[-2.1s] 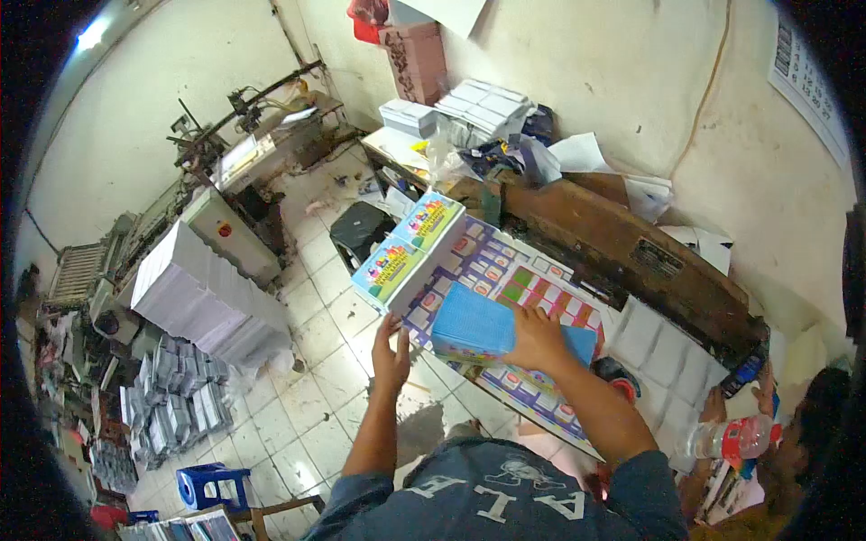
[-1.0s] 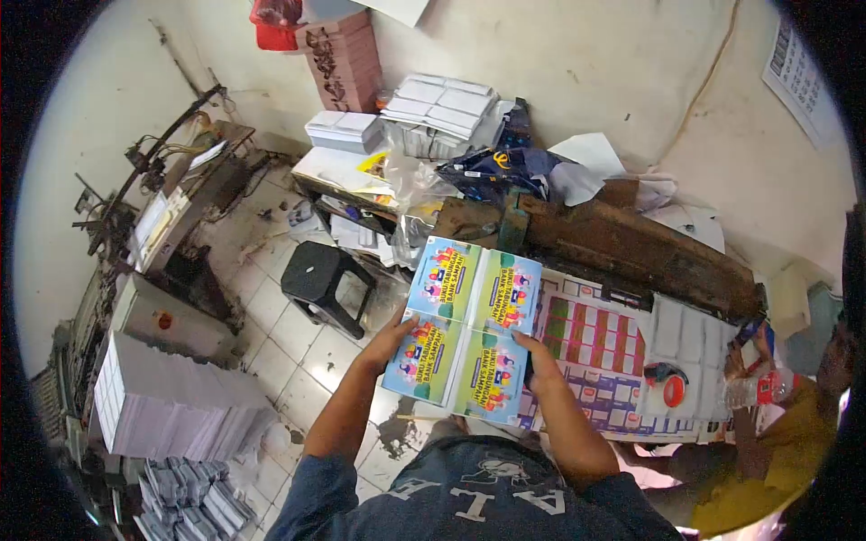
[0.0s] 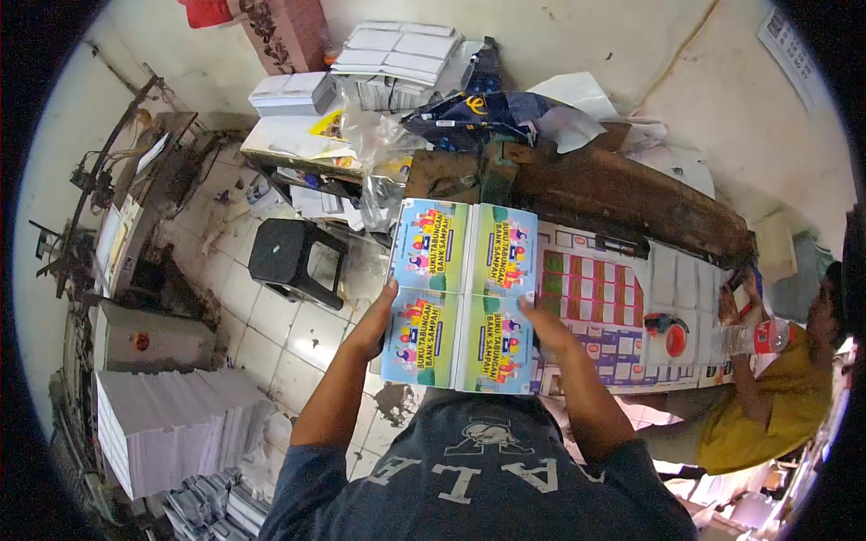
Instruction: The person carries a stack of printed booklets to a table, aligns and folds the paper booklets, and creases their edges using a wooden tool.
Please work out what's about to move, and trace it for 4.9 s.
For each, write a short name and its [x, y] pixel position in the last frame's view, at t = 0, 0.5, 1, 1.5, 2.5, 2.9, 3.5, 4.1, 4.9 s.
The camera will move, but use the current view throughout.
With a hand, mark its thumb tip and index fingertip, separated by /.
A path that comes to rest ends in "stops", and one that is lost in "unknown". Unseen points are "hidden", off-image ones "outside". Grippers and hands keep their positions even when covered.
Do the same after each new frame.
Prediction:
stack of folded colorful booklets: [425, 291] [426, 285] [460, 290] [437, 289] hidden hidden hidden hidden hidden
left hand: [394, 280]/[413, 284] [509, 359]/[479, 315] [457, 329]/[432, 283] [372, 287]/[395, 300] [575, 406]/[565, 394] [619, 427]/[607, 419] [701, 441]/[691, 439] [745, 421]/[735, 423] [809, 399]/[807, 401]
right hand: [510, 302]/[514, 291] [479, 266]/[482, 222] [507, 259]/[534, 208] [523, 322]/[533, 300] [675, 487]/[668, 477] outside [678, 522]/[675, 526] [768, 471]/[763, 466] [805, 417]/[803, 416]

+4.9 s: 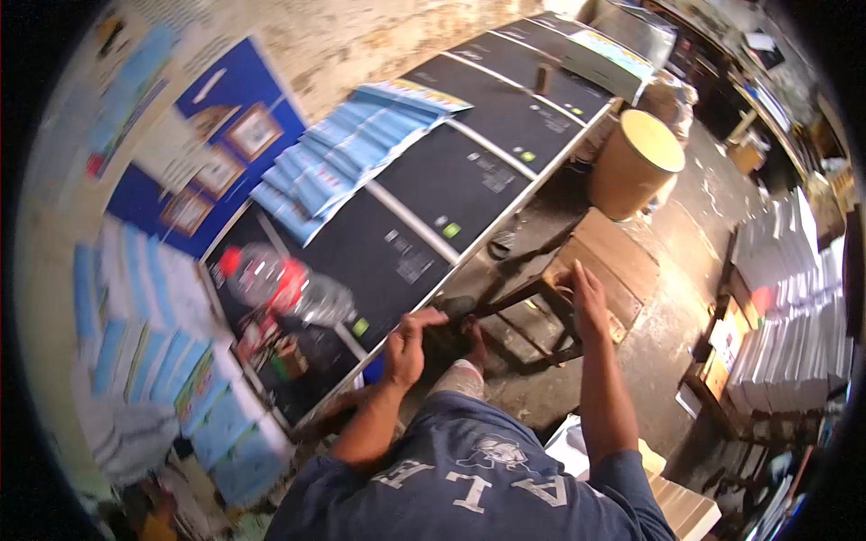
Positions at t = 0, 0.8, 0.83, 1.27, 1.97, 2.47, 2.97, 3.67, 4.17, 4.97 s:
left hand: [419, 321]/[440, 314] [493, 223]/[475, 196] [492, 222]/[473, 196] [487, 213]/[471, 191] [448, 198]/[420, 196] [448, 198]/[420, 199] [455, 195]/[423, 206] [517, 194]/[492, 192] [525, 272]/[518, 280] [512, 268]/[510, 270]
right hand: [576, 263]/[564, 274] [532, 131]/[539, 116] [531, 131]/[538, 115] [526, 135]/[532, 118] [523, 145]/[520, 125] [530, 141]/[531, 122] [533, 144]/[531, 124] [549, 144]/[541, 127] [573, 174]/[569, 189] [525, 188]/[530, 198]

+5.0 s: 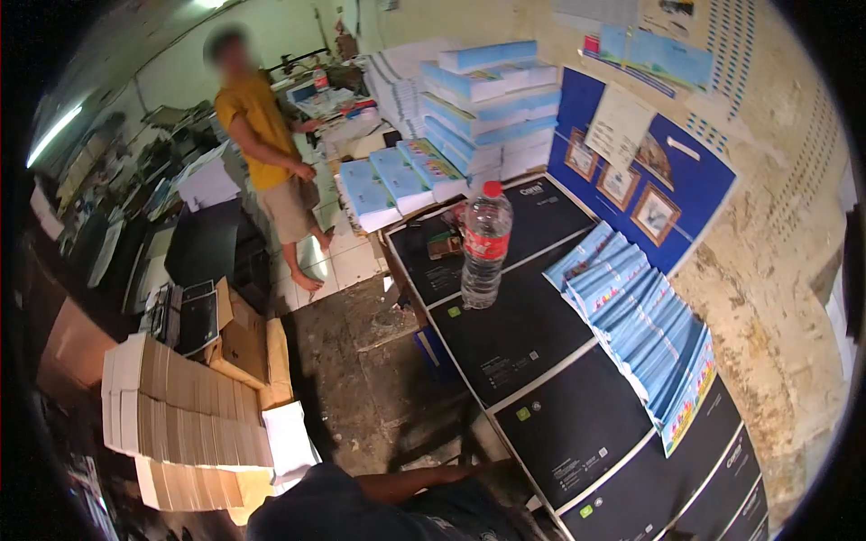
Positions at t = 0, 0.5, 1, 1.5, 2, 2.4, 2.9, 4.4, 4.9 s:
batch of printed booklet sheets with white backs: hidden hidden hidden hidden hidden hidden [677, 530] [569, 517] [569, 516]
left hand: [481, 472]/[484, 473] [500, 475]/[497, 469] [524, 486]/[515, 474] [515, 486]/[506, 471] [499, 482]/[495, 467] [515, 474]/[523, 453] [618, 499]/[650, 455] [545, 480]/[544, 475] [512, 470]/[539, 473]
right hand: [556, 504]/[547, 508] outside unknown

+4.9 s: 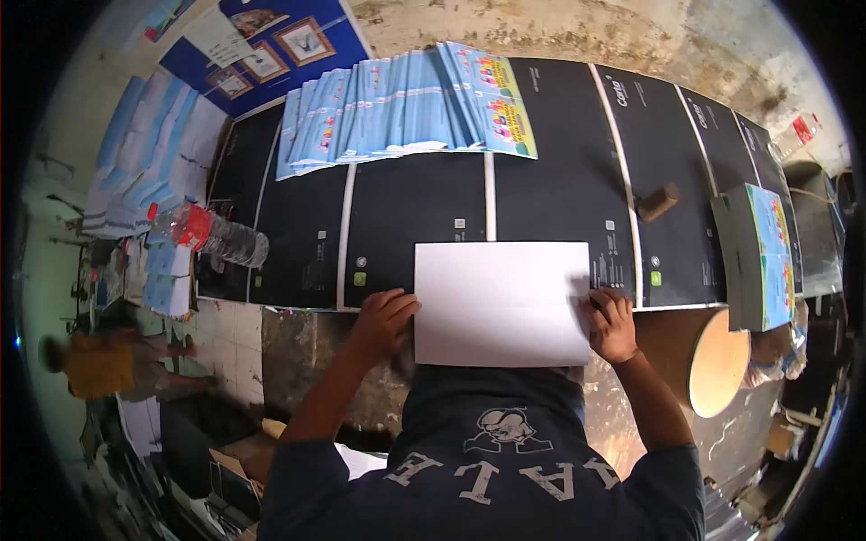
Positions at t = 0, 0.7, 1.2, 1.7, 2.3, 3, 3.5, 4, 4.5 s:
batch of printed booklet sheets with white backs: [502, 304] [504, 302] [505, 298] [507, 268] [523, 264] [530, 260] [519, 267] [487, 256] [491, 261]
left hand: [403, 328]/[419, 306] [418, 328]/[418, 305] [424, 320]/[414, 300] [439, 282]/[405, 278] [456, 270]/[516, 268] [473, 265]/[519, 266] [456, 265]/[486, 259] [425, 257]/[413, 238] [485, 262]/[473, 235]
right hand: [596, 318]/[587, 300] [589, 327]/[590, 308] [588, 321]/[595, 303] [568, 274]/[596, 298] [571, 272]/[598, 295] [571, 269]/[598, 262] [492, 264]/[507, 227] [478, 267]/[498, 229] [487, 265]/[497, 230]

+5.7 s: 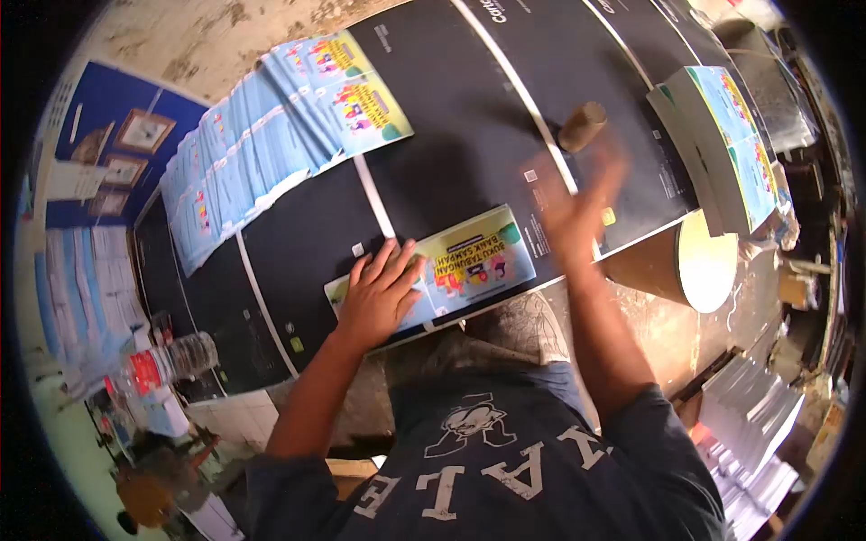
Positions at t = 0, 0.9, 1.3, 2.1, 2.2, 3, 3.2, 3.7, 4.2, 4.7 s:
batch of printed booklet sheets with white backs: [430, 277] [417, 284] [414, 285] [416, 284] [420, 281] [432, 275] [427, 275] [417, 282] [410, 284] [419, 275]
cylindrical wooden creasing tool: [582, 127] [511, 303] [426, 344] [360, 375] [382, 393] [528, 306] [529, 302] [456, 336] [383, 402] [362, 359]
left hand: [418, 295]/[420, 261] [409, 288]/[420, 267] [409, 293]/[420, 265] [407, 290]/[422, 269] [407, 290]/[421, 269] [405, 290]/[420, 271] [404, 287]/[419, 268] [394, 278]/[418, 255] [395, 269]/[410, 238] [398, 275]/[412, 254]
right hand: [532, 167]/[578, 139] [503, 269]/[475, 299] [379, 360]/[397, 364] [333, 384]/[344, 380] [344, 391]/[359, 388] [504, 318]/[513, 317] [509, 309]/[517, 308] [420, 340]/[436, 345] [348, 385]/[356, 381] [339, 367]/[353, 365]

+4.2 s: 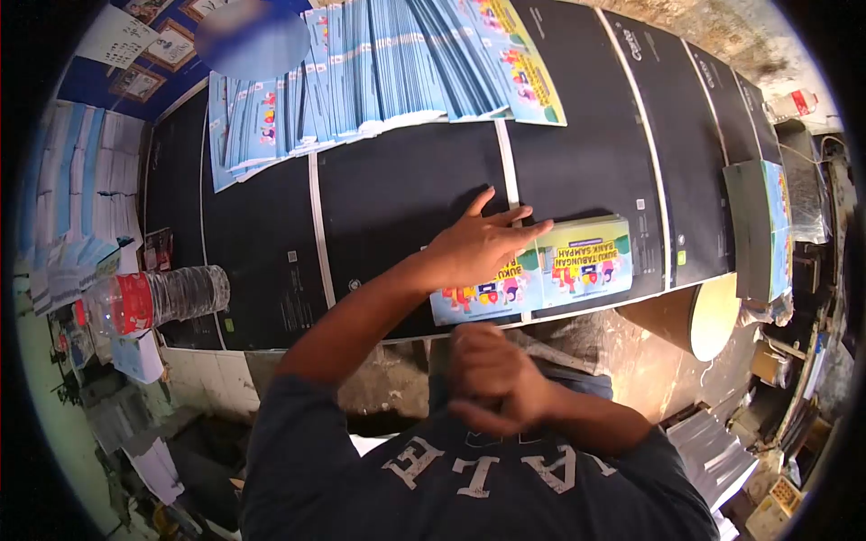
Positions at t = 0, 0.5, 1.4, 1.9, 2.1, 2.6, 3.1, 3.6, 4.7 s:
batch of printed booklet sheets with white backs: [533, 270] [542, 264] [545, 262] [549, 269] [542, 268] [532, 267] [542, 263] [561, 257] [535, 260]
cylindrical wooden creasing tool: [482, 392] [480, 340] [654, 310] [641, 332] [553, 343] [490, 367] [563, 330] [551, 326] [454, 371]
left hand: [518, 251]/[548, 225] [522, 259]/[538, 241] [520, 273]/[528, 242] [526, 270]/[539, 240] [520, 267]/[538, 241] [516, 268]/[536, 236] [522, 266]/[538, 211] [540, 258]/[532, 246] [522, 249]/[542, 239]
right hand: [459, 371]/[471, 367] [462, 348]/[476, 348] [642, 319]/[647, 321] [630, 339]/[626, 344] [527, 347]/[545, 352] [454, 372]/[474, 372] [535, 335]/[550, 346] [532, 329]/[545, 334] [448, 375]/[454, 366]

